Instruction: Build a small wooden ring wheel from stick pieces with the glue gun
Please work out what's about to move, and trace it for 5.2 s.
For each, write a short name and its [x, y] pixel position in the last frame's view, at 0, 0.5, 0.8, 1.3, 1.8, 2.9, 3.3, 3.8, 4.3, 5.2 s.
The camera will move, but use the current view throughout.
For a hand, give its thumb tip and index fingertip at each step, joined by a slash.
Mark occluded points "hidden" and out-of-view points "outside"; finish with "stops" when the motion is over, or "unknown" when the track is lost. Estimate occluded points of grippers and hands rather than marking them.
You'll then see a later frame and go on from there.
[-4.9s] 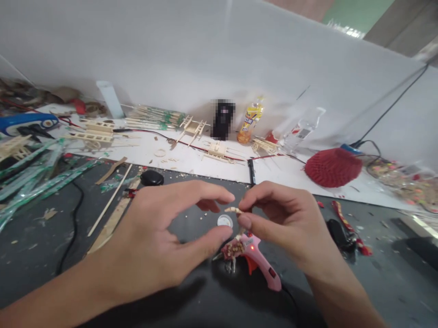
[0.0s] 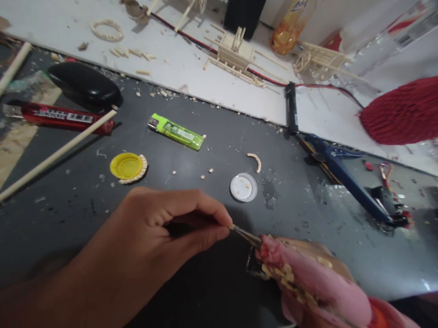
pink hot glue gun: hidden hidden hidden [303, 253] [301, 244] stops
tiny wooden stick piece: [231, 227] [232, 226] [233, 226] [209, 203] [209, 213] [202, 226] [202, 227] [203, 220] [202, 221] [192, 217]
left hand: [228, 225]/[233, 237] [230, 225]/[233, 235] [228, 227]/[233, 237] [208, 208]/[200, 204] [208, 227]/[199, 220] [208, 243]/[187, 234] unknown

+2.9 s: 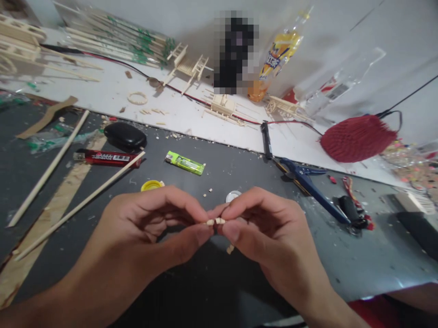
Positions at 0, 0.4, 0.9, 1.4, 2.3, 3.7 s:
short segmented wooden arc: [220, 221] [219, 220] [215, 219] [213, 219] [210, 219] [233, 170]
left hand: [215, 233]/[204, 225] [211, 228]/[206, 225] [213, 226]/[205, 223] [214, 223]/[210, 221] [216, 223]/[213, 216] [197, 188]/[200, 187]
right hand: [205, 245]/[226, 225] [204, 237]/[224, 221] [207, 222]/[220, 220] [200, 230]/[219, 223] [202, 228]/[211, 221] [234, 166]/[230, 170]

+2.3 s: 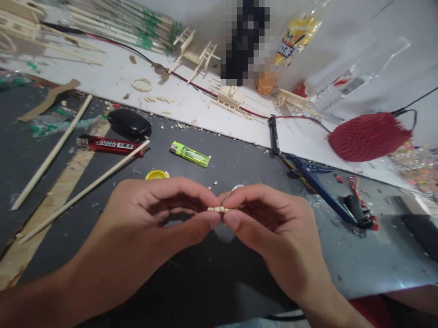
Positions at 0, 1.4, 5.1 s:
short segmented wooden arc: [220, 210] [239, 163] [244, 169]
left hand: [223, 215]/[221, 208] [205, 178]/[208, 177] unknown
right hand: [210, 219]/[220, 212] [241, 160]/[236, 164] [368, 283]/[347, 275]

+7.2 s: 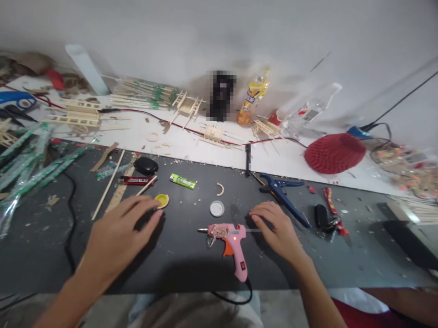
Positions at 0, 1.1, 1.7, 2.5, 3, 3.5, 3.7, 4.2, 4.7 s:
longer segmented wooden arc: [166, 202] [198, 236] [200, 243] [204, 232] [206, 239] [222, 236] [232, 234] [227, 219] [214, 219]
yellow bottle cap: [161, 200] [190, 233] [193, 241] [195, 234] [197, 237] [159, 204] [143, 194] [145, 194] [148, 195]
long round wooden stick: [144, 189] [144, 189] [144, 189] [144, 189] [144, 189] [144, 189] [137, 178] [128, 207] [128, 207]
left hand: [159, 212]/[162, 208] [175, 232]/[181, 227] [178, 244]/[187, 239] [182, 235]/[184, 226] [184, 238]/[189, 231] [146, 209]/[151, 199] [145, 189]/[141, 194] [195, 203]/[210, 195] [211, 221]/[214, 218]
right hand: [254, 216]/[249, 218] [193, 243]/[196, 230] [193, 245]/[190, 246] [196, 237]/[199, 241] [201, 243]/[204, 247] [216, 230]/[220, 237] [224, 226]/[229, 232] [233, 222]/[232, 228] [226, 215]/[222, 225]

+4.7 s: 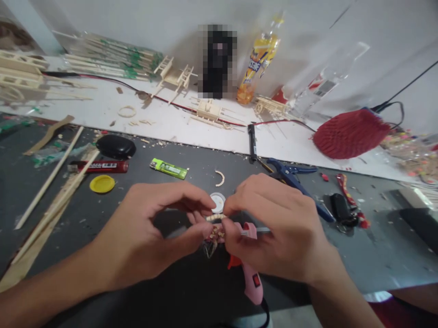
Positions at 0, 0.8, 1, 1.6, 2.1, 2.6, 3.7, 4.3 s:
longer segmented wooden arc: [216, 218] [212, 217] [214, 213] [216, 201] [208, 204] [205, 211] [180, 162] [183, 171]
left hand: [211, 221]/[216, 216] [209, 213]/[214, 220] [209, 211]/[209, 218] [208, 207]/[210, 200] [202, 200]/[204, 211] [211, 212]/[213, 218] [175, 163]/[176, 164] [190, 173]/[183, 172]
right hand: [234, 210]/[229, 227] [226, 213]/[224, 228] [222, 213]/[221, 217] [220, 200]/[221, 213] [218, 210]/[218, 219] [216, 214]/[214, 217] unknown

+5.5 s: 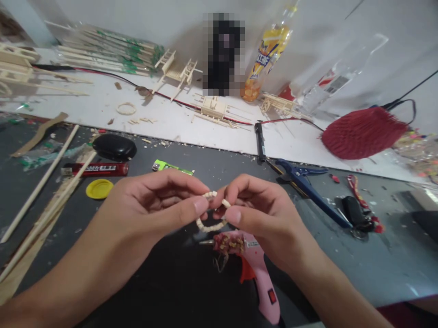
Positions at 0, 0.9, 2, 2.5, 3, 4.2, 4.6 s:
short segmented wooden arc: [226, 205] [218, 207] [220, 193] [219, 196] [216, 198] [211, 197] [204, 205]
longer segmented wooden arc: [203, 210] [208, 214] [197, 189] [201, 195] [199, 196] [197, 193] [203, 201]
left hand: [215, 210]/[211, 197] [228, 223]/[214, 206] [222, 197]/[204, 180] [226, 211]/[215, 189] [227, 211]/[213, 189] [221, 201]/[208, 185] [224, 193]/[214, 183]
right hand: [211, 216]/[228, 209] [210, 232]/[229, 212] [213, 221]/[215, 232] [213, 229]/[215, 234] [213, 235]/[213, 246] [221, 221]/[215, 230] [206, 217]/[221, 207]

